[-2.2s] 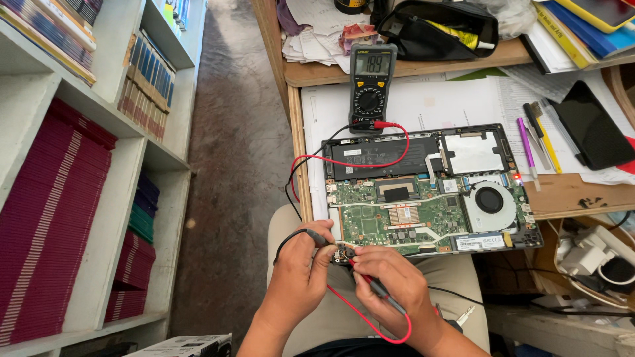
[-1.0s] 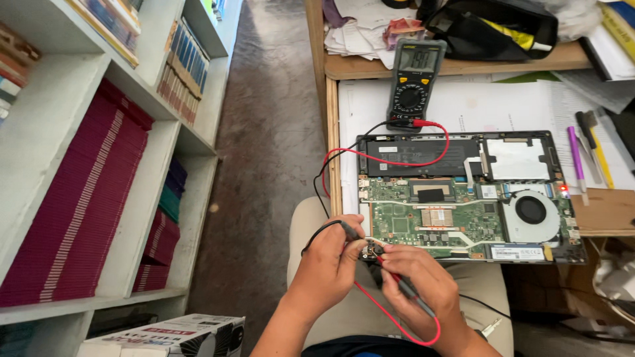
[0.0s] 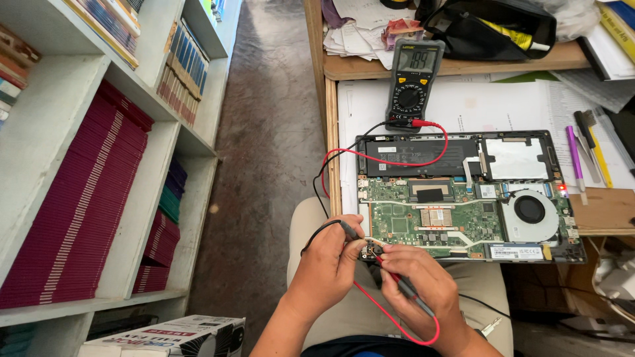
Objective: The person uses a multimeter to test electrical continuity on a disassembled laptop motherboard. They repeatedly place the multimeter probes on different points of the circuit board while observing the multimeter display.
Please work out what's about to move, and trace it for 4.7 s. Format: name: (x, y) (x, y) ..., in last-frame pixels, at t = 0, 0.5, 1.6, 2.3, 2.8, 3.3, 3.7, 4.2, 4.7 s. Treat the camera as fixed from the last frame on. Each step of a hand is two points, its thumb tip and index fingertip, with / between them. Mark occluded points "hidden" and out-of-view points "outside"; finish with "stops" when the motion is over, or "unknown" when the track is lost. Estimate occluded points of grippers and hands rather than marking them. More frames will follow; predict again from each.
right hand: (387, 270)/(384, 269) (386, 269)/(384, 270) (385, 271)/(384, 270) (387, 268)/(386, 269) (387, 268)/(386, 269) (387, 267)/(386, 269) (390, 268)/(387, 265) (397, 266)/(396, 269) (398, 263)/(398, 265)

